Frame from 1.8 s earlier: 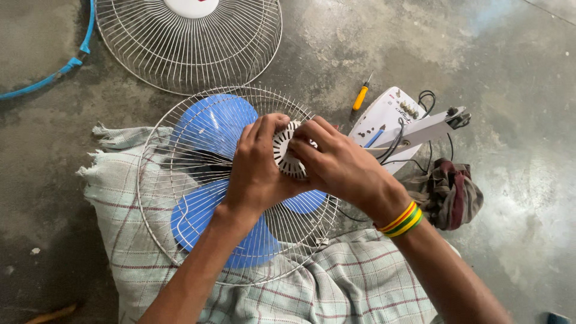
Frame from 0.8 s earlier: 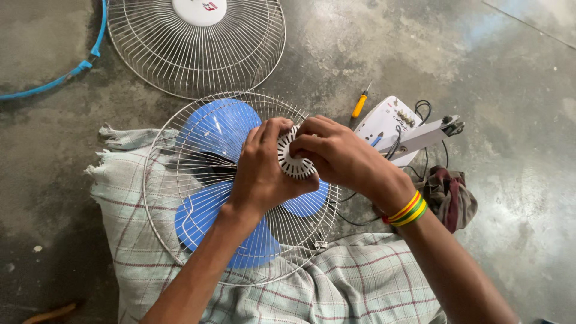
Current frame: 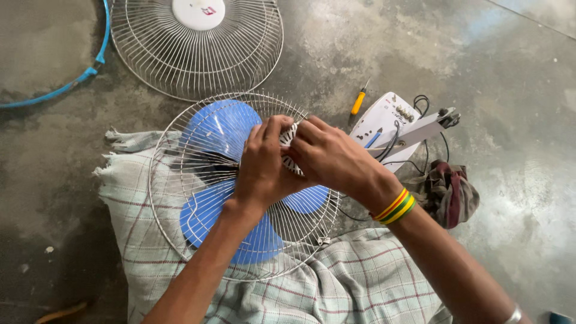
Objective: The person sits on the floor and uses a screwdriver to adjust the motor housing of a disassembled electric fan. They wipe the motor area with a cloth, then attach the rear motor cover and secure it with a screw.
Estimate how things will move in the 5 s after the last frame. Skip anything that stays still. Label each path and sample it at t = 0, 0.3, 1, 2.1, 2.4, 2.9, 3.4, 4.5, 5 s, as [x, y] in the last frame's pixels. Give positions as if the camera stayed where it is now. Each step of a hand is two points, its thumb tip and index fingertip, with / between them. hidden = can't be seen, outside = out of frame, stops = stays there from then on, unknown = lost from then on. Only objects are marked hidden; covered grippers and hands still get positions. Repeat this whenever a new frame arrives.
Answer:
yellow-handled screwdriver: [360, 99] [360, 99] [360, 99] [360, 99] [360, 99] [360, 99] [361, 92] [341, 129] [329, 149]
left hand: [322, 174]/[290, 119] [318, 173]/[289, 120] [324, 175]/[290, 120] [318, 176]/[289, 119] [312, 171]/[288, 120] [311, 166]/[287, 119] [309, 170]/[283, 123] [312, 175]/[285, 125] [311, 175]/[285, 123]
right hand: [293, 161]/[290, 148] [297, 163]/[292, 148] [297, 161]/[294, 144] [303, 160]/[295, 142] [310, 144]/[307, 137] [334, 119]/[337, 114] [346, 101]/[358, 101] [345, 127]/[341, 116] [326, 144]/[326, 137]

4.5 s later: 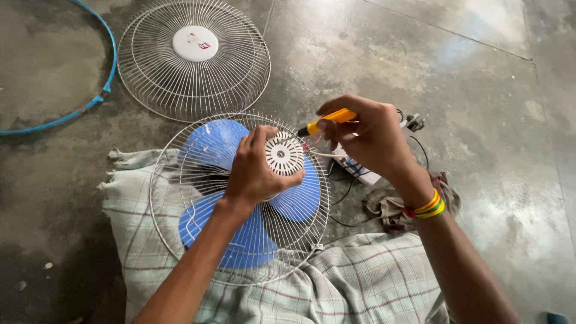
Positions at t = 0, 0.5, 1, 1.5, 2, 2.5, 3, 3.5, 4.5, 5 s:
yellow-handled screwdriver: [320, 124] [310, 142] [306, 144] [301, 143] [293, 142] [288, 141] [293, 132] [302, 134] [298, 148] [305, 135]
right hand: [323, 124]/[319, 115] [308, 138]/[308, 133] [300, 139]/[304, 135] [292, 140]/[301, 140] [286, 136]/[292, 136] [300, 129]/[300, 136] [293, 122]/[293, 123] [295, 122]/[313, 123] [295, 151]/[305, 141] [314, 133]/[312, 127]

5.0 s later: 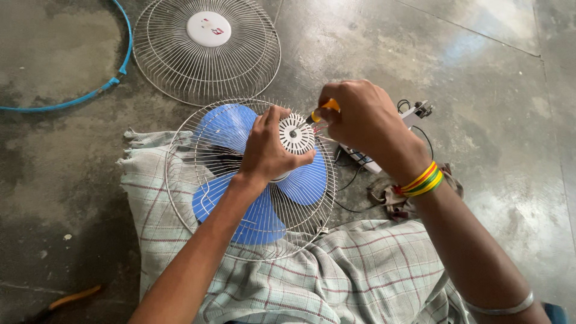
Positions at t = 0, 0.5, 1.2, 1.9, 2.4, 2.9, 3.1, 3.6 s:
yellow-handled screwdriver: [317, 115] [316, 128] [299, 123] [355, 175] [352, 139] [302, 88] [274, 82] [269, 93]
left hand: [312, 156]/[286, 114] [314, 155]/[286, 117] [318, 158]/[291, 121] [291, 109]/[281, 107] [308, 91]/[302, 88] [306, 64]/[314, 71] [278, 54]/[286, 67] [290, 68]/[284, 85]
right hand: [325, 116]/[323, 110] [307, 132]/[301, 124] [298, 134]/[300, 124] [343, 173]/[344, 179] [338, 132]/[330, 139] [286, 104]/[300, 87] [280, 124]/[318, 95] [298, 139]/[331, 112]

